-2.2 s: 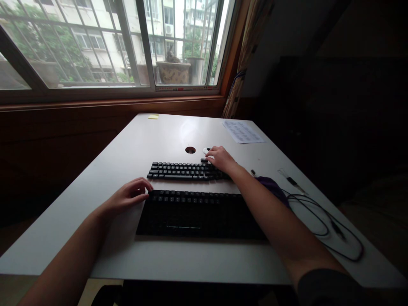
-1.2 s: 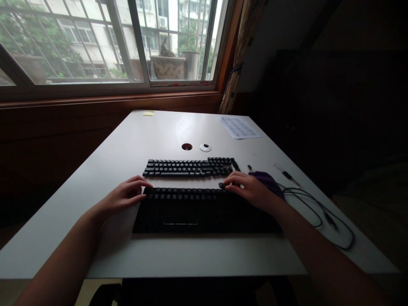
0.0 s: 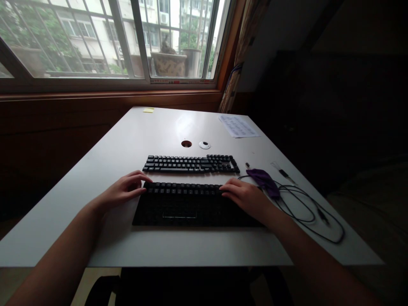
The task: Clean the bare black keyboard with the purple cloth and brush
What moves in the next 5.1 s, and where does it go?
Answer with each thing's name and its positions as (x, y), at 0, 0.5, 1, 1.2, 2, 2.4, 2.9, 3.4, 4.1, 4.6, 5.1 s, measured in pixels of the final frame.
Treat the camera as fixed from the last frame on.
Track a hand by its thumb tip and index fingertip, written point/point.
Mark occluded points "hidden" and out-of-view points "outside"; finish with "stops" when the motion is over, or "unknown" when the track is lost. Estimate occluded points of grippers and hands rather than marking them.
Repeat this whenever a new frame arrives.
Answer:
right hand: (224, 193)/(220, 192) (225, 193)/(220, 192) (225, 193)/(223, 192) (224, 192)/(222, 192) (224, 195)/(223, 196) (230, 197)/(222, 190) (220, 209)/(215, 194) (224, 207)/(217, 192) (224, 209)/(219, 194) stops

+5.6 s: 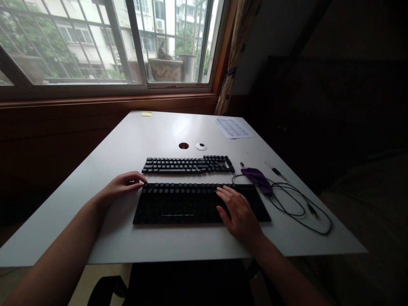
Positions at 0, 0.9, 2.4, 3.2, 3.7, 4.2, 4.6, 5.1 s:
black keycap: (205, 157) (205, 157) (205, 157) (205, 157) (205, 157) (204, 155) (203, 152) (225, 178)
right hand: (220, 207)/(216, 193) (221, 206)/(215, 197) (254, 192)/(250, 188) (214, 158)/(207, 154) (211, 158)/(205, 156) (206, 154)/(202, 152) (204, 154)/(201, 153) (229, 180)/(226, 178)

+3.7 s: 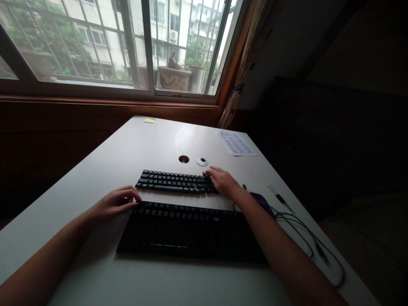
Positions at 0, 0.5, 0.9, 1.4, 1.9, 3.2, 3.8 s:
black keycap: (205, 174) (204, 172) (204, 169) (226, 206) (227, 217) stops
right hand: (212, 176)/(205, 173) (206, 170)/(203, 168) (204, 171)/(202, 169) (230, 208)/(227, 204) (232, 223)/(226, 221) (232, 223)/(225, 218) (230, 223)/(224, 216)

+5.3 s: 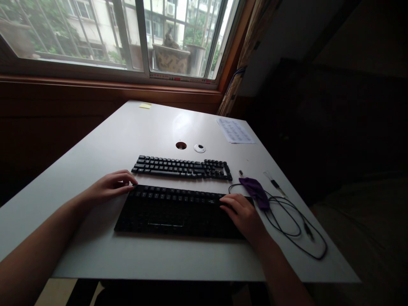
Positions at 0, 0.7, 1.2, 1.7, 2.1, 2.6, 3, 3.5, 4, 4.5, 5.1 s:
black keycap: (207, 161) (207, 161) (207, 161) (207, 161) (207, 161) (207, 161) (207, 161) (207, 161) (205, 158) (203, 157) (223, 185)
right hand: (224, 206)/(221, 202) (226, 209)/(219, 203) (234, 212)/(223, 200) (235, 211)/(225, 204) (233, 211)/(225, 208) (231, 188)/(224, 186) (213, 161)/(208, 160) (209, 160)/(205, 158) (206, 157)/(204, 155) (205, 158)/(201, 156) (226, 185)/(224, 182)

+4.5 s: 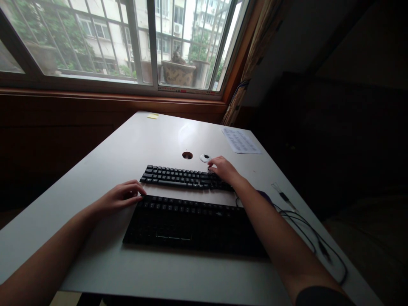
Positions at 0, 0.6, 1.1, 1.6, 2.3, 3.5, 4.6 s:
black keycap: (210, 167) (231, 198) (234, 214) (234, 215) stops
right hand: (211, 168)/(207, 166) (234, 198)/(231, 195) (239, 216)/(236, 214) (240, 219)/(234, 218) (239, 220)/(234, 218) (240, 235)/(237, 216) (236, 239)/(236, 219)

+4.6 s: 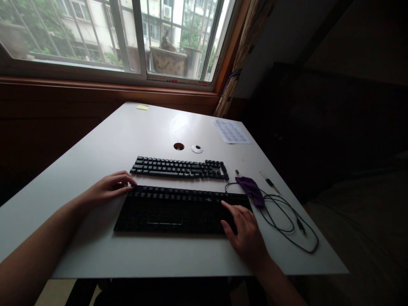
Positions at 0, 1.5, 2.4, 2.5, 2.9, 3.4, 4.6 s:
right hand: (224, 221)/(224, 203) (220, 223)/(215, 207) (218, 221)/(212, 209) (218, 221)/(212, 210) (219, 222)/(213, 211) (221, 221)/(216, 206) (241, 212)/(235, 197)

